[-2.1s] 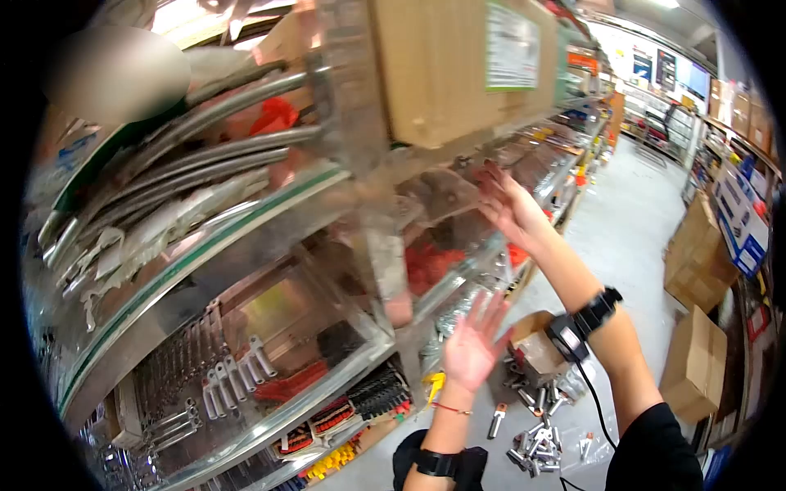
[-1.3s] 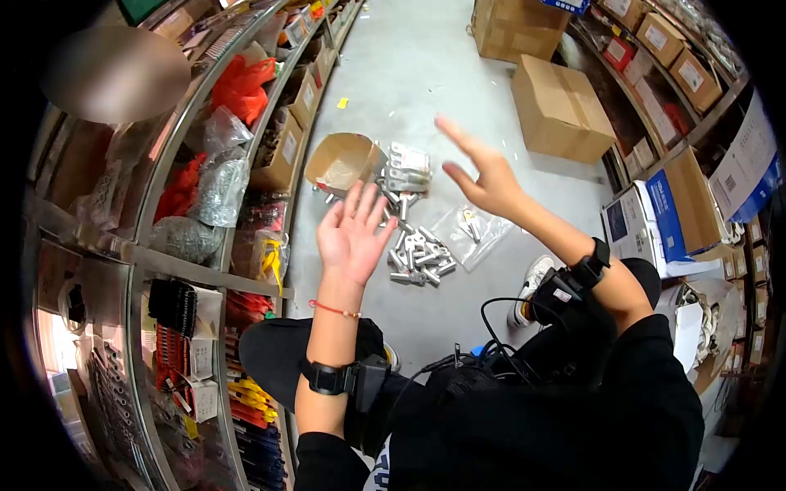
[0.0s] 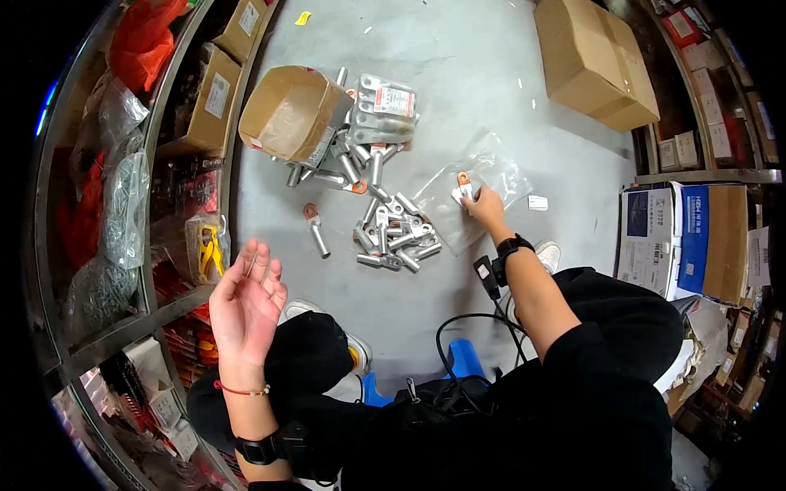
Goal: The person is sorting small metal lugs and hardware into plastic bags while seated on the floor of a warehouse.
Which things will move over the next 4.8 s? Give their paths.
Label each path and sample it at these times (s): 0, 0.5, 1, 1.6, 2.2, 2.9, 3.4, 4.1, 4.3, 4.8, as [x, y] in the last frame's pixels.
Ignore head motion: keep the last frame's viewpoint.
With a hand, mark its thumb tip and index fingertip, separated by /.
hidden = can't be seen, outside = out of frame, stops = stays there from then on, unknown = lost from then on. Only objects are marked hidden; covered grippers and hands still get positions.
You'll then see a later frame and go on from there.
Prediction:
clear plastic bag with label: [473, 193] [473, 193] [477, 198] [486, 184] [429, 364] [443, 383] [431, 366] [398, 400] [391, 411] [379, 385]
copper-tipped metal lug: [465, 188] [510, 236] hidden hidden hidden hidden hidden hidden hidden hidden
left hand: [239, 262]/[254, 240] [248, 262]/[263, 241] [232, 335]/[242, 312] [220, 417]/[220, 401] outside [410, 469]/[381, 434] [398, 436]/[393, 393] outside/[359, 438] [389, 465]/[344, 415] [343, 424]/[345, 389]
right hand: [464, 199]/[479, 199] [493, 232]/[506, 242] [483, 232]/[489, 240] [475, 220]/[479, 229] [642, 388]/[661, 376] [552, 368]/[588, 353] [558, 366]/[596, 359] [501, 401]/[536, 394] [511, 379]/[547, 376] [495, 365]/[537, 385]

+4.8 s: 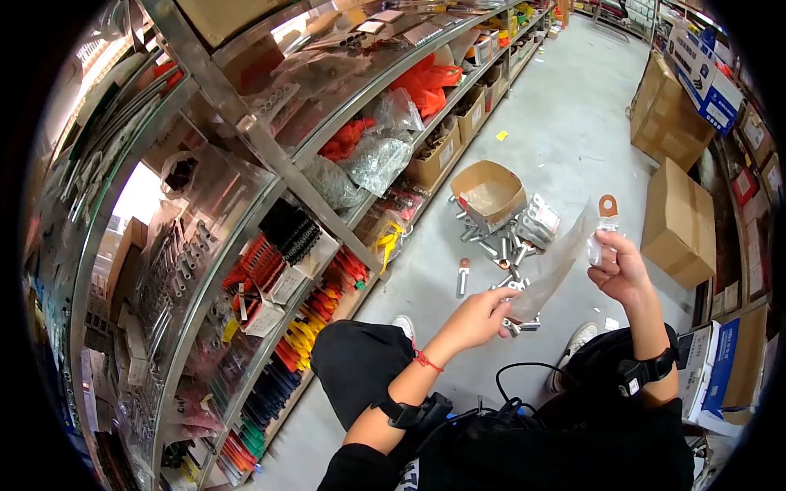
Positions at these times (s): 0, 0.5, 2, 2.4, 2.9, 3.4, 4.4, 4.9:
clear plastic bag with label: [555, 264] [490, 261] hidden hidden [495, 310] [524, 301] [572, 311] [594, 311]
copper-tipped metal lug: [608, 217] [580, 218] hidden hidden hidden hidden [559, 252] [526, 282]
left hand: [508, 307]/[515, 294] [457, 301]/[459, 287] [498, 325]/[496, 326] [489, 309]/[487, 312] [467, 291]/[478, 285] [471, 293]/[488, 287] [478, 286]/[491, 296] [499, 295]/[528, 302]
right hand: [601, 230]/[611, 244] [579, 229]/[578, 238] [506, 331]/[505, 327] [505, 337]/[509, 317] [540, 262]/[542, 291] [534, 283]/[525, 288] [588, 257]/[592, 265] [627, 244]/[612, 257]

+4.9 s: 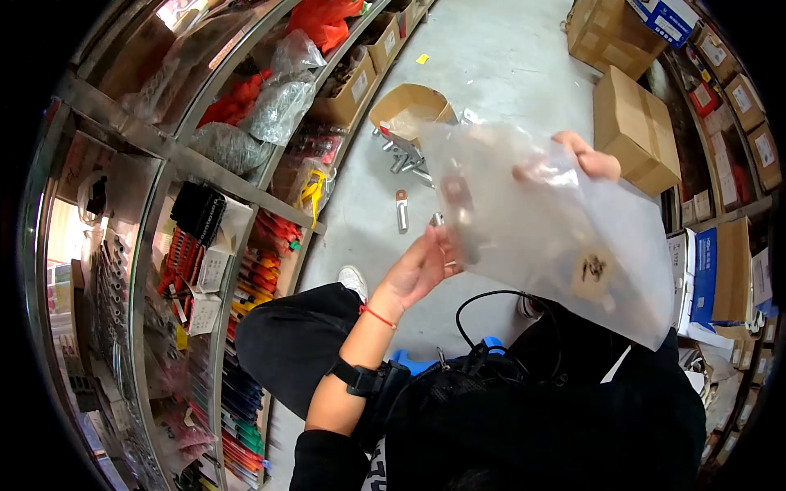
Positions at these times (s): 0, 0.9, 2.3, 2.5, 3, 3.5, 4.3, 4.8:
clear plastic bag with label: [553, 227] [414, 137] [441, 140] [444, 136] [494, 186] [540, 221] [542, 236] [548, 246]
copper-tipped metal lug: [459, 203] [355, 192] [356, 204] [361, 205] [394, 215] [438, 242] [443, 246] [451, 254]
silver metal lug: hidden hidden [584, 103] [585, 116] [584, 184] [486, 243] [483, 269] [476, 277]
left hand: [426, 226]/[468, 226] [359, 194]/[373, 174] [362, 206]/[376, 178] [365, 205]/[380, 180] [401, 221]/[416, 200] [438, 242]/[461, 215] [448, 239]/[465, 222] [453, 245]/[474, 240]
right hand: [583, 138]/[565, 156] [477, 233]/[477, 230] [616, 122]/[581, 113] [619, 127]/[586, 125] [618, 168]/[584, 173] [533, 251]/[516, 234] [531, 282]/[496, 269] [534, 291]/[486, 281]

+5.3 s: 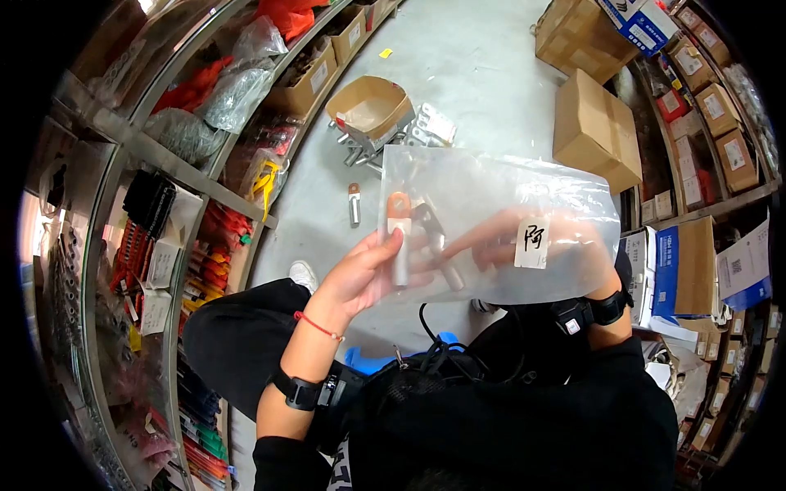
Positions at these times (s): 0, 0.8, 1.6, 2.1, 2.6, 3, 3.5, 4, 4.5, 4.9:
clear plastic bag with label: [497, 227] [496, 229] [329, 142] [239, 137] [230, 138] [257, 119] [312, 114] [364, 104] [413, 129] [460, 158]
copper-tipped metal lug: [399, 237] [400, 242] [268, 196] [223, 186] [221, 181] [242, 170] [271, 180] [293, 177] [310, 180] [355, 192]
silver metal lug: [440, 249] [420, 244] [286, 180] [229, 169] [229, 165] [251, 154] [285, 163] [310, 165] [333, 177] [372, 202]
silver metal lug with copper face: hidden hidden hidden hidden hidden [430, 216] [495, 128] [495, 137] [526, 119] [501, 171]
left hand: [398, 228]/[421, 220] [404, 233]/[425, 224] [258, 182]/[285, 160] [205, 174]/[229, 152] [209, 174]/[226, 154] [229, 163]/[249, 144] [261, 167]/[282, 149] [281, 160]/[299, 142] [307, 169]/[321, 153] [351, 188]/[370, 173]
right hand: [501, 264]/[470, 245] [497, 266]/[466, 256] [454, 260]/[449, 251] [406, 282]/[404, 267] [409, 249]/[412, 245] [437, 197]/[432, 196] [508, 94]/[488, 97] [507, 117]/[478, 111] [534, 102]/[507, 101] [512, 170]/[464, 137]

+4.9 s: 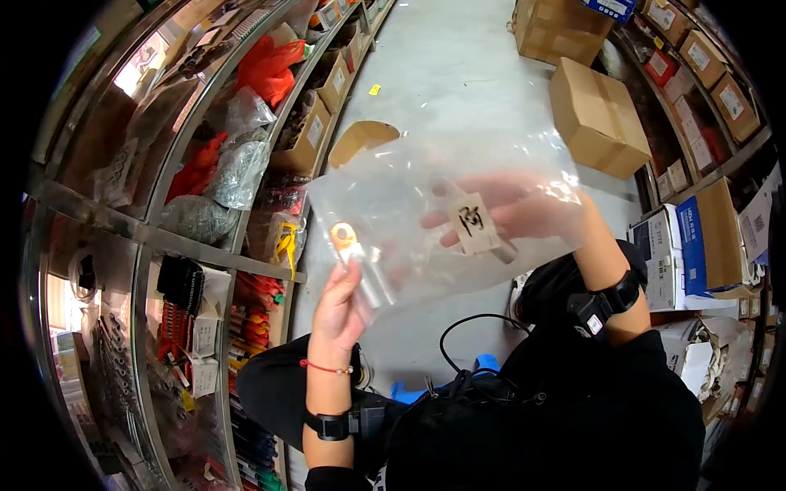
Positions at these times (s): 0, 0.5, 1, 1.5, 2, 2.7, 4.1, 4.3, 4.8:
clear plastic bag with label: [442, 215] [460, 229] [471, 252] [474, 255] [470, 251] [481, 264] [363, 148] [345, 142] [358, 179]
copper-tipped metal lug: [357, 261] [378, 272] [384, 276] [389, 279] [394, 280] [404, 285] [398, 241] [435, 230] [449, 253]
silver metal lug: [375, 268] [397, 274] [406, 281] [410, 283] [412, 283] [422, 288] [391, 225] [425, 218] [439, 242]
silver metal lug with copper face: [479, 225] [430, 243] [446, 242] [428, 230] [407, 220] [425, 231] [338, 260] [344, 264] [359, 272]
left hand: [352, 261]/[368, 240] [375, 268]/[395, 244] [382, 272]/[404, 250] [389, 272]/[406, 248] [392, 272]/[411, 249] [389, 270]/[421, 260] [348, 269]/[347, 226] [355, 282]/[360, 236] [383, 265]/[385, 247]
right hand: [488, 224]/[440, 197] [483, 238]/[440, 201] [489, 275]/[468, 259] [458, 254]/[441, 220] [468, 218]/[433, 196] [472, 307]/[437, 304] [422, 183]/[415, 164] [452, 172]/[439, 153] [446, 176]/[439, 160]

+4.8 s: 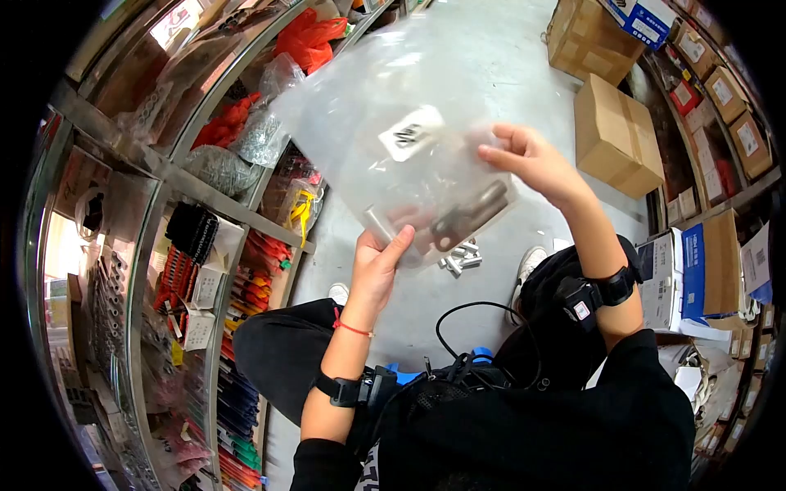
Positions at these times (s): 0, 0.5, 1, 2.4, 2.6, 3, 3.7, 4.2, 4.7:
clear plastic bag with label: [399, 141] [474, 211] [501, 282] [473, 291] [469, 292] [476, 294] [481, 284] [477, 283] [477, 293]
copper-tipped metal lug: [474, 223] hidden hidden [424, 316] [423, 319] [419, 325] [426, 319] [423, 321] [419, 323]
silver metal lug: [467, 211] hidden hidden [437, 294] [440, 294] [439, 306] [442, 284] [434, 292] [433, 294]
silver metal lug with copper face: [384, 231] [402, 246] [421, 275] [411, 277] [408, 276] [411, 278] [412, 273] [410, 271] [412, 279]
left hand: [410, 226]/[413, 211] [408, 259]/[405, 245] [410, 288]/[421, 270] [416, 298]/[418, 275] [416, 299]/[419, 277] [421, 301]/[425, 283] [424, 296]/[433, 278] [421, 294]/[430, 277] [422, 302]/[427, 284]
right hand: [482, 150]/[475, 138] [541, 167]/[530, 177] [452, 293]/[441, 282] [448, 314]/[443, 308] [441, 282]/[440, 299] [450, 311]/[450, 311] [468, 293]/[443, 276] [460, 284]/[444, 278] [449, 277]/[434, 292]

